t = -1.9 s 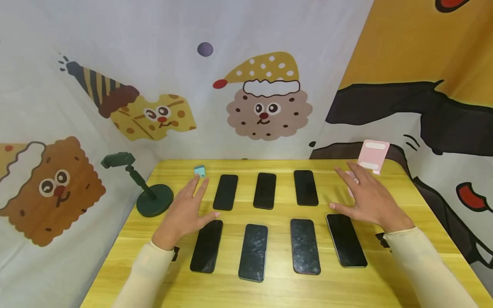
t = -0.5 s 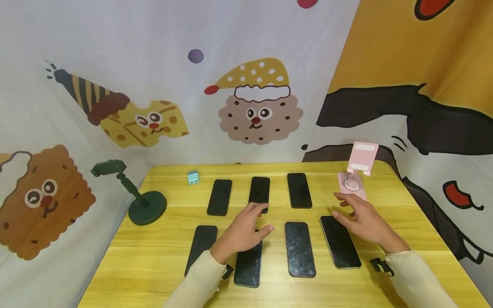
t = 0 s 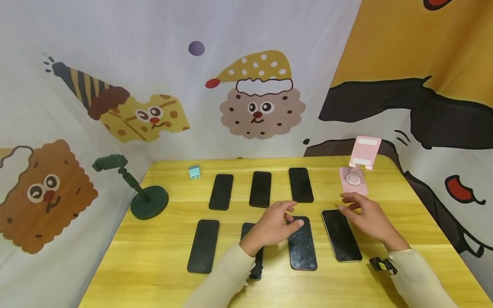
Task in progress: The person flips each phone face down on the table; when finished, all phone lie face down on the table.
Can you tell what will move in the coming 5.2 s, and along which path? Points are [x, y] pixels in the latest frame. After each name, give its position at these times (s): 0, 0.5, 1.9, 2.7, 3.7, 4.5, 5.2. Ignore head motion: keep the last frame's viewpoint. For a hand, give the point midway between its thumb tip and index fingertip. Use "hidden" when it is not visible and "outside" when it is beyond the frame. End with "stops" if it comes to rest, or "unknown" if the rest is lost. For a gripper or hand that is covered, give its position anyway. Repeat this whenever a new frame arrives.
left hand: [302, 214] [322, 225] [333, 227] [343, 226] [340, 227] [340, 228] [342, 232]
right hand: [341, 203] [342, 208] [346, 224] [340, 223] [356, 220] [356, 223] [358, 229]

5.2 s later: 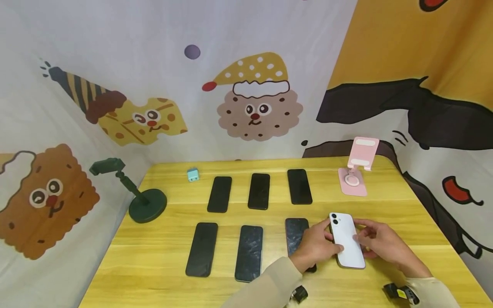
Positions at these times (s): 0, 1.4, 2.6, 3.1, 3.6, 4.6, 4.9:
pink smartphone: [296, 235] [296, 235] [299, 242] [300, 242] [301, 240] [305, 239] [306, 240]
left hand: [340, 233] [315, 225] [290, 229] [291, 230] [294, 228] [304, 230] [306, 232]
right hand: [357, 230] [342, 226] [309, 232] [308, 232] [305, 231] [303, 227] [306, 226]

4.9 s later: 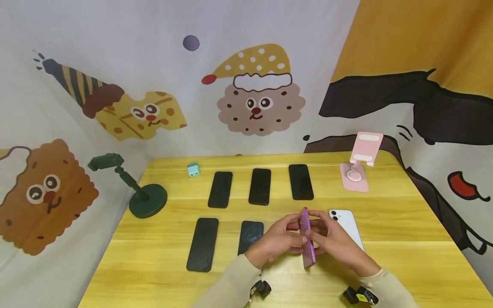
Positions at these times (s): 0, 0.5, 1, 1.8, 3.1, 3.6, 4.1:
pink smartphone: [307, 238] [309, 236] [307, 234] [302, 235] [298, 233] stops
left hand: [307, 229] [306, 228] [302, 228] [292, 226] [291, 229] [270, 228] [245, 230]
right hand: [307, 223] [315, 222] [317, 221] [311, 225] [305, 225] [282, 226] [268, 229]

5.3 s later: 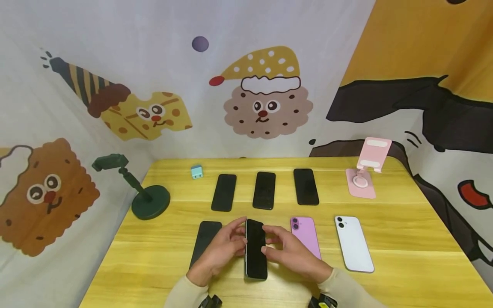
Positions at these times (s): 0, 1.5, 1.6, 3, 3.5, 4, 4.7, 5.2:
teal smartphone: [256, 249] [265, 241] [263, 241] [263, 244] stops
left hand: [248, 231] [260, 231] [258, 231] [252, 235] [253, 239] [244, 234] [211, 229] [199, 231]
right hand: [263, 238] [273, 227] [272, 227] [271, 234] [271, 235] [261, 231] [237, 226] [226, 231]

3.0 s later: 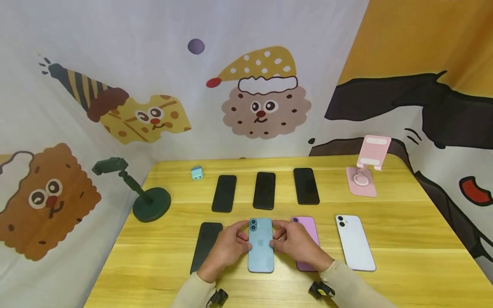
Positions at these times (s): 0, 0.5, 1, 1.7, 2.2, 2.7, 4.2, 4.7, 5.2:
black smartphone: [206, 242] [206, 242] [206, 242] [206, 242] [206, 242] [207, 252] [221, 246] [217, 243] [215, 245]
left hand: [252, 236] [253, 239] [244, 235] [211, 230] [199, 232] [201, 233] [221, 230] [213, 230] [209, 231]
right hand: [272, 234] [271, 235] [261, 231] [237, 227] [226, 232] [219, 236] [218, 231] [222, 228] [225, 233]

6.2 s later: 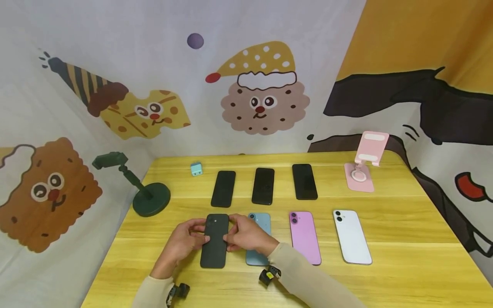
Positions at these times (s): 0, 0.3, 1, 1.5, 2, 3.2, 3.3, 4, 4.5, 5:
left hand: [209, 231] [209, 230] [210, 222] [219, 202] [212, 186] [216, 184] [216, 184] [224, 182] [230, 186] [224, 185]
right hand: [225, 228] [226, 227] [228, 221] [236, 207] [237, 187] [235, 186] [235, 185] [231, 181] [234, 181] [236, 179]

